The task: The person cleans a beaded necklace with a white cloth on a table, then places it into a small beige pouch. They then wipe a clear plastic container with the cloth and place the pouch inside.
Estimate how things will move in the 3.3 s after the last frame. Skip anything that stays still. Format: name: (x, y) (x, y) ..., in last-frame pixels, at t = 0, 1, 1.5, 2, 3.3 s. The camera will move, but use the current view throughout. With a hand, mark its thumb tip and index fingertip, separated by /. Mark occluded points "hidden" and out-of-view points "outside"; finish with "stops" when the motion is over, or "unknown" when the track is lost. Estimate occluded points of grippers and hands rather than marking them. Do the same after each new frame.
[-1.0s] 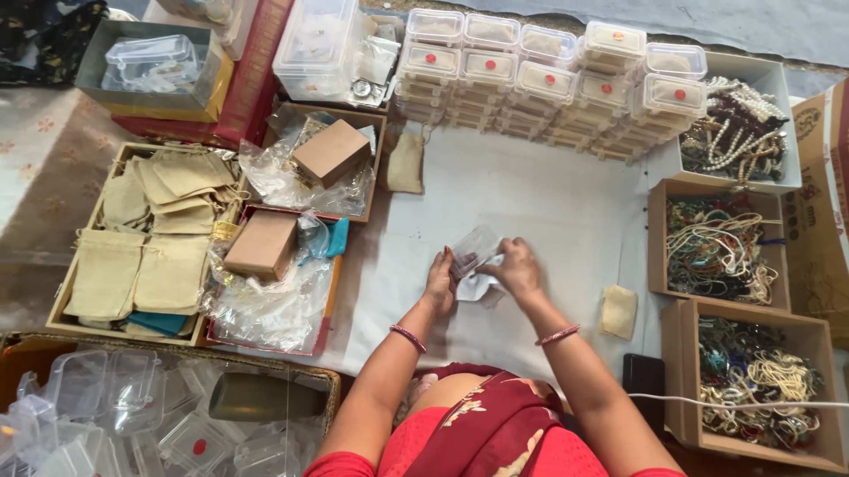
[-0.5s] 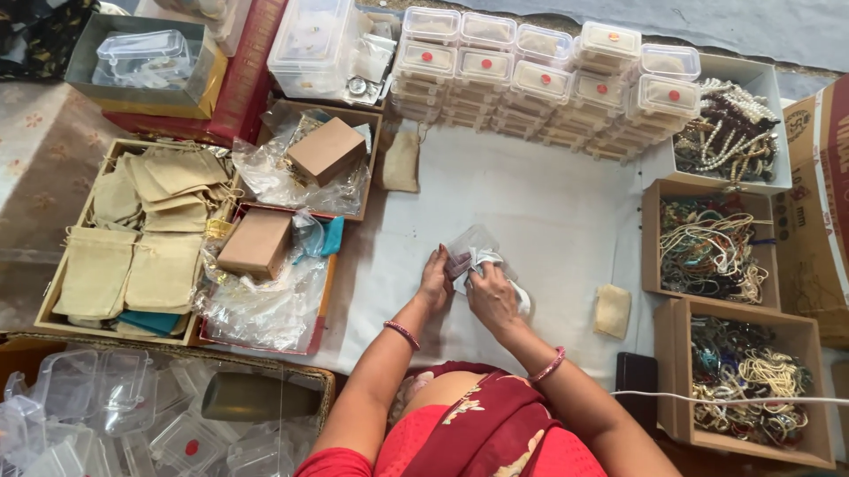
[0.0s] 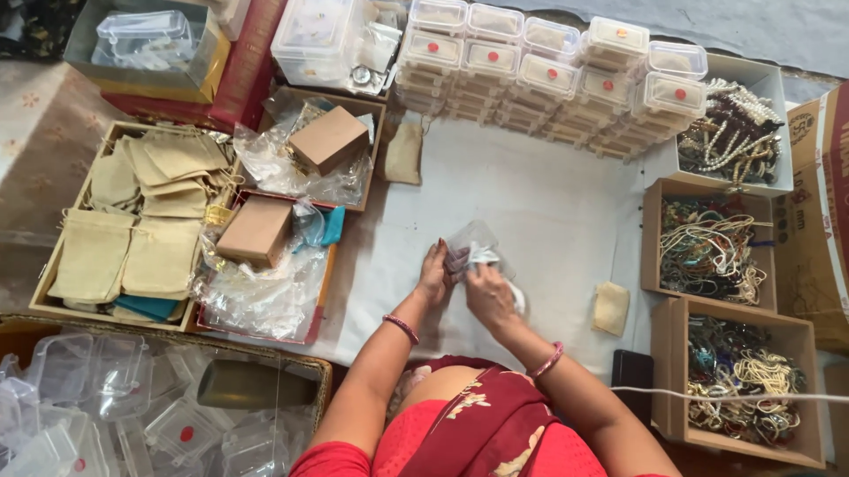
clear plastic hinged container: (468, 250) (467, 232) (460, 238) (476, 248) (477, 247)
white cloth: (494, 272) (530, 262) (511, 252) (543, 225) (579, 223)
small beige pouch pad: (610, 307) (610, 307) (610, 307) (610, 307) (477, 265)
left hand: (441, 242)/(453, 244) (438, 224)/(456, 225) (470, 283)/(458, 263) (469, 282)/(458, 244) (469, 284)/(464, 268)
right hand: (474, 284)/(473, 277) (546, 255)/(549, 243) (486, 273)/(488, 252) (553, 243)/(543, 227) (480, 289)/(483, 280)

